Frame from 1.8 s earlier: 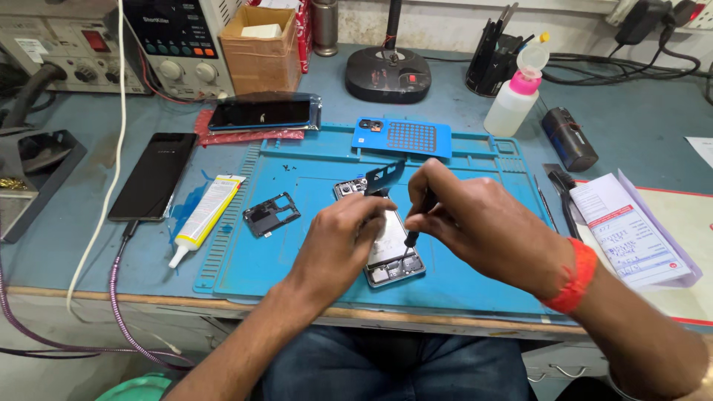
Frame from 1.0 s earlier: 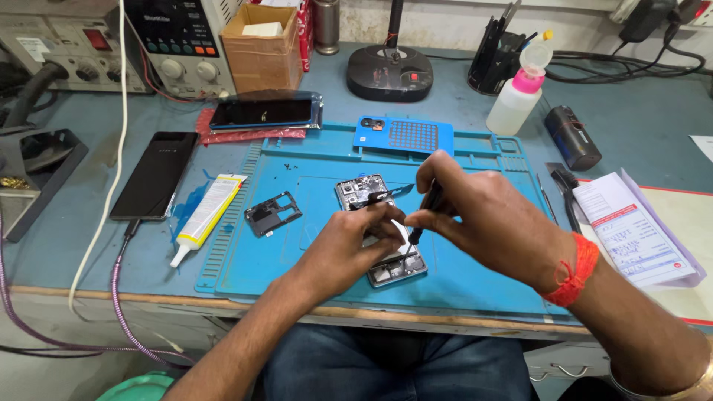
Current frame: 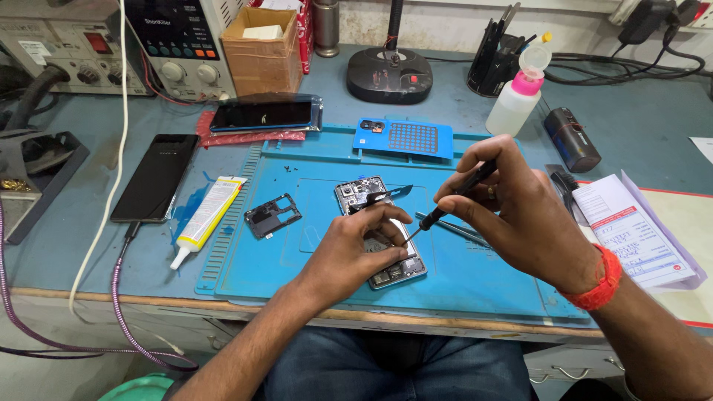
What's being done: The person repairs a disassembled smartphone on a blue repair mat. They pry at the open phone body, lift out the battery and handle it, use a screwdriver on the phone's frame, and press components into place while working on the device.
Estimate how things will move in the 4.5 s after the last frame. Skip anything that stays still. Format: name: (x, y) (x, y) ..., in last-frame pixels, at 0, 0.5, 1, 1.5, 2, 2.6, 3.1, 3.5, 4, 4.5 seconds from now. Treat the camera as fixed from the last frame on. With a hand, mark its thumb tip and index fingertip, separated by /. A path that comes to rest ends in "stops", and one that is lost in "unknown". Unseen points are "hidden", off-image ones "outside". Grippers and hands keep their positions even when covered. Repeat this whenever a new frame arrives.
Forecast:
black precision screwdriver: (450, 200) (453, 202) (458, 212) (452, 216) (448, 214) (446, 215) (443, 219) (437, 211) stops
left hand: (405, 256)/(409, 224) (406, 251)/(411, 222) (413, 261)/(424, 227) (396, 267)/(425, 226) (375, 237)/(389, 199) (368, 230)/(375, 203) (294, 183)/(292, 172) (295, 188)/(293, 180) (301, 183)/(290, 181) (336, 207)/(328, 195)
right hand: (449, 202)/(470, 168) (456, 203)/(471, 169) (458, 217)/(466, 181) (451, 226)/(456, 193) (439, 218)/(440, 188) (436, 216)/(449, 184) (432, 223)/(433, 197) (426, 218)/(436, 192) (428, 225)/(434, 201) (428, 219)/(440, 192)

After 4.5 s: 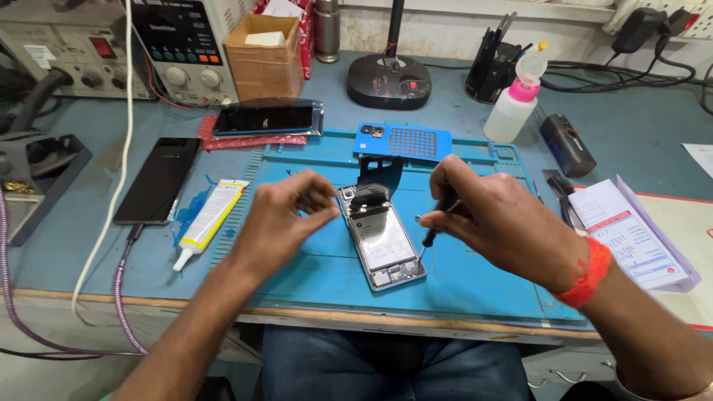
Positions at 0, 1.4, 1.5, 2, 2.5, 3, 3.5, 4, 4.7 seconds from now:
black precision screwdriver: (439, 217) (440, 217) (446, 224) (454, 225) (447, 227) (453, 225) (448, 230) stops
left hand: (338, 210)/(330, 198) (389, 275)/(396, 243) (393, 283)/(414, 246) (389, 292)/(423, 243) (351, 249)/(366, 204) (352, 252)/(367, 203) stops
right hand: (428, 221)/(441, 196) (439, 227)/(444, 185) (446, 232)/(450, 186) (455, 233)/(460, 196) (447, 228)/(440, 194) (457, 229)/(462, 209) (441, 229)/(442, 205) (436, 233)/(442, 209) (432, 238)/(440, 208)

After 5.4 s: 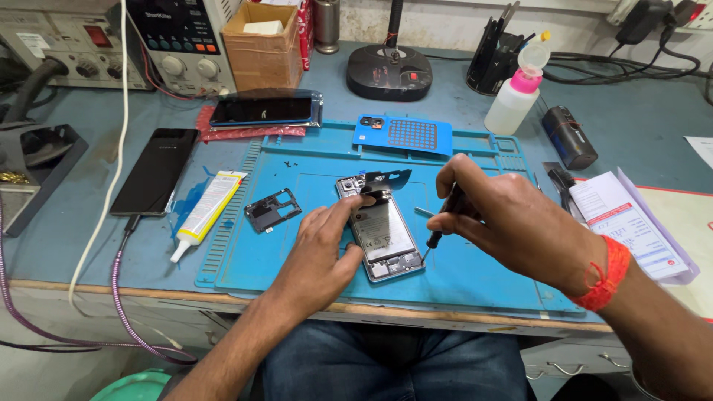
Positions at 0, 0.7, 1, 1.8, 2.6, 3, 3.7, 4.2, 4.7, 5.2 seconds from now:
opened smartphone body: (379, 228) (379, 228) (379, 228) (376, 231) (395, 247) stops
black precision screwdriver: (443, 219) (491, 187) (480, 200) (472, 205) stops
black motherboard cover plate: (273, 211) (273, 211) (273, 211) (273, 211) (286, 214) (362, 213) (379, 211) (370, 241) (367, 222) (350, 241)
left hand: (352, 248)/(362, 200) (358, 240)/(349, 196) (363, 221)/(361, 186) (336, 251)/(332, 242) (296, 216)/(295, 166) (360, 210)/(354, 186) (367, 209)/(366, 200) (344, 243)/(349, 233) (333, 262)/(332, 189) (337, 274)/(342, 212)
right hand: (437, 226)/(452, 196) (482, 190)/(504, 163) (493, 214)/(487, 201) (365, 278)/(395, 216) (431, 277)/(417, 241) (410, 230)/(397, 212) (409, 232)/(398, 221) (388, 276)/(384, 231) (376, 255)/(377, 196) (363, 269)/(356, 212)

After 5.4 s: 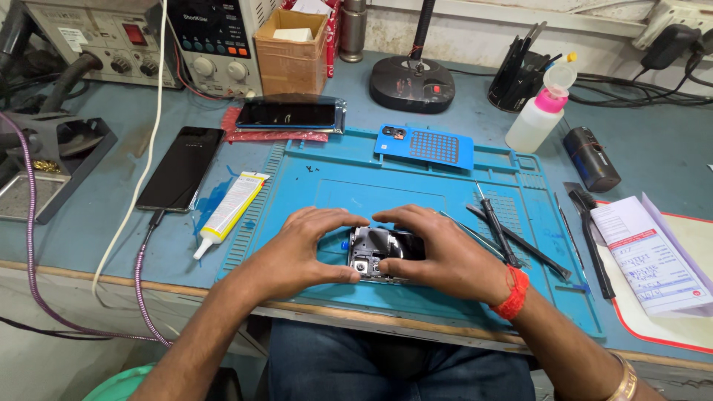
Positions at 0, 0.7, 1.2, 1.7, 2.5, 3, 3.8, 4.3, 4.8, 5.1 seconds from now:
left hand: (354, 284)/(363, 224) (356, 279)/(363, 225) (351, 274)/(363, 231) (353, 276)/(367, 227) (355, 275)/(365, 224) (356, 279)/(366, 228) (358, 283)/(367, 217) (360, 284)/(369, 221) (360, 235)/(368, 227) (359, 232)/(364, 229)
right hand: (384, 269)/(378, 218) (376, 276)/(366, 225) (373, 276)/(367, 227) (373, 277)/(369, 223) (376, 279)/(371, 227) (374, 280)/(374, 239) (401, 237)/(374, 221) (380, 229)/(379, 237) (380, 238)/(383, 235) (376, 235)/(378, 231)

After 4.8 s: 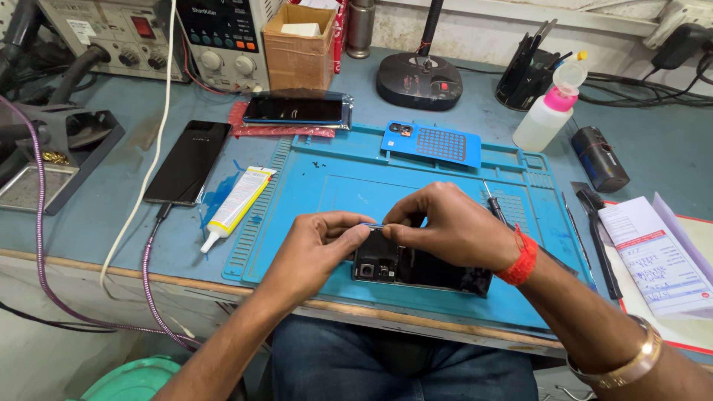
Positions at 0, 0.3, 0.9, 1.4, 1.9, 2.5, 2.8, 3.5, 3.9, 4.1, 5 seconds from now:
opened smartphone body: (422, 261) (421, 260) (404, 216) (416, 224) (414, 223) (410, 222) (410, 222) (405, 214) (418, 254) (419, 258) (425, 262)
black motherboard cover plate: (377, 255) (377, 254) (402, 183) (424, 193) (421, 190) (417, 184) (418, 183) (384, 173) (381, 240) (378, 250) (382, 254)
left hand: (367, 232)/(376, 224) (366, 229)/(371, 226) (367, 180)/(375, 167) (398, 176)/(401, 164) (393, 182)/(400, 165) (389, 201)/(395, 174) (389, 208)/(394, 177) (378, 202)/(368, 181) (358, 235)/(336, 200) (342, 233)/(320, 189) (313, 175)/(306, 173)
right hand: (388, 235)/(390, 232) (384, 232)/(385, 228) (436, 178)/(422, 172) (431, 179)/(422, 164) (439, 176)/(429, 156) (446, 177)/(432, 159) (438, 200)/(417, 175) (390, 257)/(426, 167) (428, 294)/(416, 208) (433, 298)/(414, 220) (500, 234)/(520, 239)

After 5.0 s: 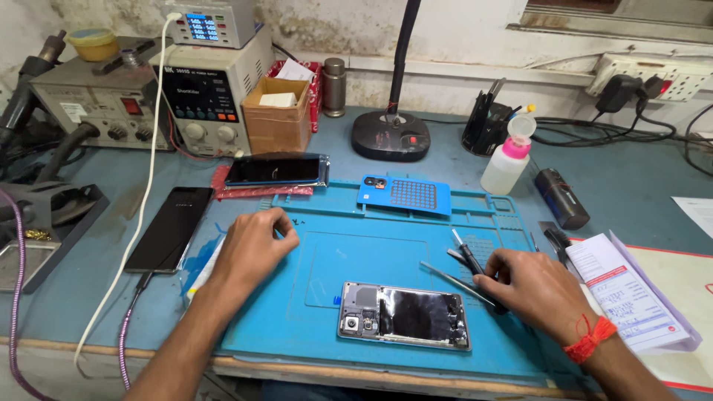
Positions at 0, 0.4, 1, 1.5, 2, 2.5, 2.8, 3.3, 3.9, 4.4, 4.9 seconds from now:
black precision screwdriver: (476, 271) (484, 236) (419, 261) (406, 270) (398, 275) (383, 277) (376, 279) (383, 274) (391, 271) (384, 276) (378, 267)
left hand: (294, 234)/(287, 232) (335, 272)/(332, 256) (371, 313)/(365, 275) (377, 318)/(377, 284) (365, 321)/(382, 288) (295, 244)/(302, 227) (293, 224)/(288, 216) (299, 227)/(295, 220) (300, 229)/(292, 225) (306, 265)/(300, 253) (341, 319)/(334, 283)
right hand: (477, 280)/(497, 283) (486, 247)/(483, 237) (431, 259)/(436, 229) (417, 267)/(411, 235) (404, 276)/(397, 246) (377, 282)/(371, 252) (370, 284)/(366, 258) (370, 277)/(376, 242) (385, 275)/(395, 243) (378, 275)/(382, 248) (385, 263)/(398, 233)

